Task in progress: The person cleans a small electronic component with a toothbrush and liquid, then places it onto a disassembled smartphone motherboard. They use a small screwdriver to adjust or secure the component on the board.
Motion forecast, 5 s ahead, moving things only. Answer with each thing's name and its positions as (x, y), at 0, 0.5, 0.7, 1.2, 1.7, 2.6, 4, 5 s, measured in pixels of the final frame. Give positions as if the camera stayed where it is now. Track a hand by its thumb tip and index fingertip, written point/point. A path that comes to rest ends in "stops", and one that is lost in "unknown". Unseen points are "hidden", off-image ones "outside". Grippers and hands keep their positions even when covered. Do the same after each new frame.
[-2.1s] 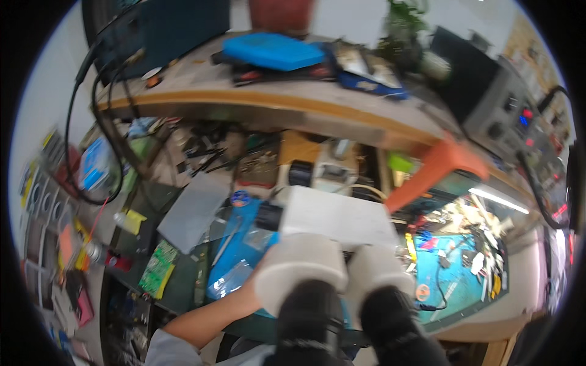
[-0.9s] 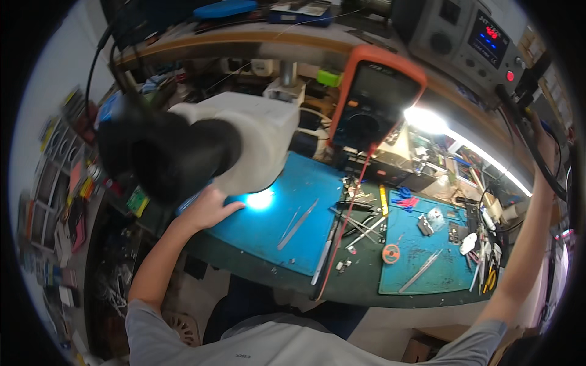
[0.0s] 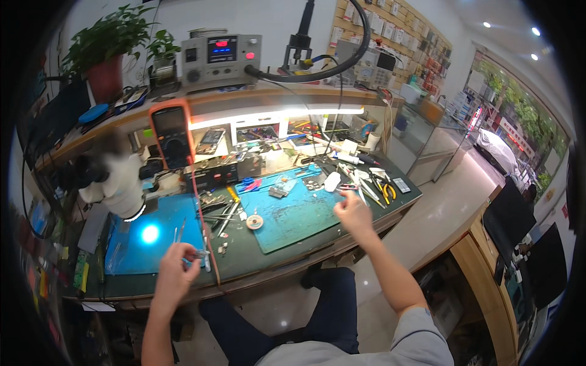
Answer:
white toothbrush: hidden hidden (371, 178) (363, 176) (370, 213) (328, 273) (305, 297) (308, 293)
small circuit board: (199, 254) (292, 222) (297, 219) stops
small translucent squeeze bottle: hidden hidden hidden hidden hidden (275, 255) (270, 279) (252, 284)
long silver tweezers: (347, 196) (361, 193) stops
left hand: (197, 263)/(192, 253) (284, 232)/(284, 216) (279, 247)/(282, 236) (217, 311)/(210, 303) (263, 165)/(253, 146) (269, 256)/(260, 239) (253, 297)/(262, 276) (246, 299)/(244, 277)
right hand: (338, 204)/(342, 194) (358, 193)/(359, 190) (368, 189)/(370, 188) (372, 183)/(370, 177) (376, 224)/(374, 223) (343, 275)/(321, 274) (320, 294)/(300, 299) (328, 292)/(304, 297)

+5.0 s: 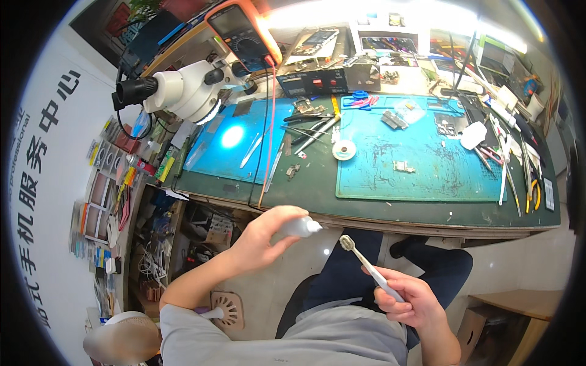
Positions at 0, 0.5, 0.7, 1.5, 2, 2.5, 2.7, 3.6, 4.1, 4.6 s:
white toothbrush: (371, 268) (433, 228) (463, 199) (448, 185) (455, 171) (432, 186) (430, 188) (454, 178) (443, 178) (448, 180)
small translucent squeeze bottle: (300, 227) (216, 153) (221, 156) stops
left hand: (296, 238)/(303, 213) (225, 157)/(211, 147) (228, 163)/(201, 149) (401, 177)/(400, 169) (400, 177)/(399, 170) unknown
right hand: (390, 282)/(365, 269) (445, 262)/(436, 239) (474, 230)/(473, 209) (467, 214)/(461, 193) (470, 209)/(461, 185) (455, 218)/(445, 192) (453, 220)/(441, 196) (471, 211)/(460, 184) (464, 213)/(453, 186) (464, 213)/(455, 188)

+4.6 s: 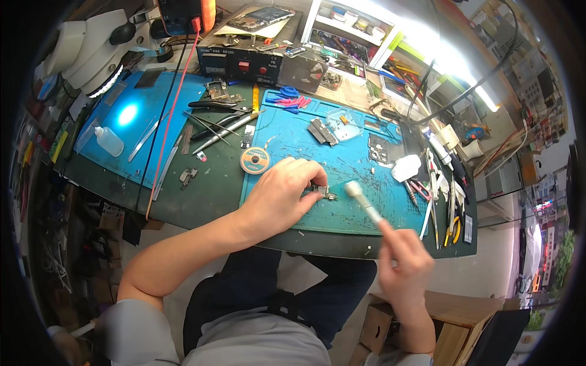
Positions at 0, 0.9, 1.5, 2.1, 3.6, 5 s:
white toothbrush: (371, 210) (354, 220) (349, 221) (355, 214) (405, 208) (357, 231)
small circuit board: (325, 193) (325, 201) (323, 203) (318, 195) (311, 194) (311, 211)
left hand: (319, 197)/(319, 184) (317, 208)/(316, 198) (318, 207)/(315, 199) (317, 201)/(321, 182) (302, 201)/(310, 182) (305, 215)/(319, 190)
right hand: (383, 245)/(379, 221) (373, 254)/(368, 233) (368, 256)/(362, 232) (371, 246)/(368, 226) (410, 235)/(411, 219) (376, 263)/(370, 241)

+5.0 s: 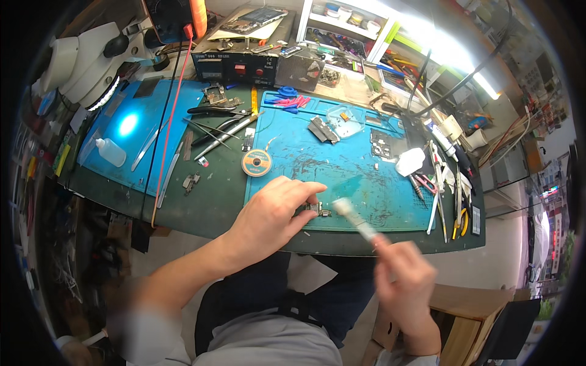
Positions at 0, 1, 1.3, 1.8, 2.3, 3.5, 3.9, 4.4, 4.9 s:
white toothbrush: (364, 229) hidden hidden (448, 200) stops
small circuit board: (317, 210) (349, 218) (360, 219) (359, 192) (378, 134) (387, 127) (385, 122) (353, 148) (348, 157)
disassembled smartphone: (255, 19) (255, 19) (255, 19) (255, 19) (255, 19) (298, 100) (304, 195) (314, 200) (314, 200)
left hand: (312, 215)/(324, 189) (318, 207)/(322, 178) (280, 167)/(280, 142) (169, 127)/(157, 100) (242, 52)/(234, 29) (265, 127)/(282, 68) (277, 216)/(306, 162) (343, 158)/(349, 136) (340, 169)/(340, 157)
right hand: (384, 260)/(377, 238) (356, 222)/(353, 208) (369, 221)/(366, 209) (360, 198)/(358, 191) (375, 145)/(375, 128) (388, 134)/(389, 119) (381, 127)/(379, 114) (367, 148)/(363, 133) (357, 199)/(364, 182)

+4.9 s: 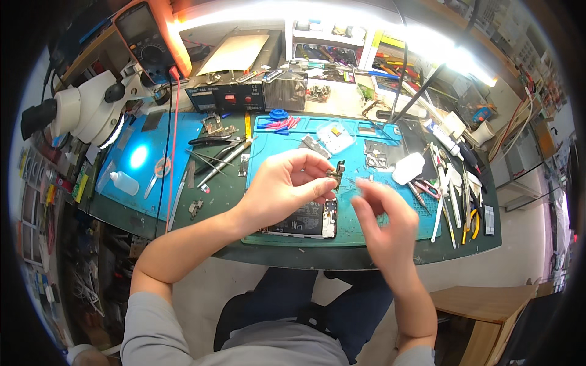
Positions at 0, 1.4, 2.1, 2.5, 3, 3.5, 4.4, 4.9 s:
white toothbrush: (455, 203) (455, 203) (455, 203) (455, 203) (455, 203) (455, 203) (392, 232) (307, 274)
small circuit board: (337, 173) (300, 180) (352, 247) (341, 181) (368, 192) (364, 213) stops
disassembled smartphone: (298, 220) (298, 220) (298, 220) (298, 220) (298, 220) (302, 217) (308, 219) (282, 217)
left hand: (330, 186)/(330, 173) (287, 177)/(288, 172) (343, 235)/(353, 222) (344, 177)/(344, 154) (340, 202)/(355, 183) (300, 254)/(314, 194) (296, 271)/(320, 177) (272, 259)/(301, 174)
right hand: (350, 213)/(355, 196) (302, 277)/(306, 274) (356, 244)/(353, 236) (339, 195)/(346, 170) (365, 209)/(371, 185) (430, 215)/(435, 205) (408, 253)/(409, 228) (343, 274)/(337, 258)

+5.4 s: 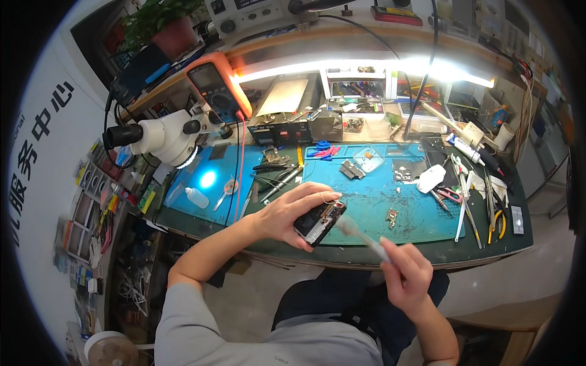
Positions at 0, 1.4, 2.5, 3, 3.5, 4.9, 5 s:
white toothbrush: (368, 241) (356, 276) (383, 263) (436, 234) (402, 242) (387, 243) (382, 241)
disassembled smartphone: (318, 221) (317, 233) (323, 243) (323, 222) (321, 221) (315, 232) (315, 232)
left hand: (309, 261)/(335, 193) (304, 274)/(334, 205) (309, 284)/(338, 214) (347, 256)/(353, 204) (345, 254)/(351, 207) (343, 264)/(340, 216) (343, 264)/(340, 217)
right hand: (366, 275)/(359, 256) (373, 285)/(369, 267) (400, 269)/(408, 251) (440, 254)/(447, 237) (411, 265)/(411, 245) (412, 266)/(401, 246) (408, 265)/(395, 244)

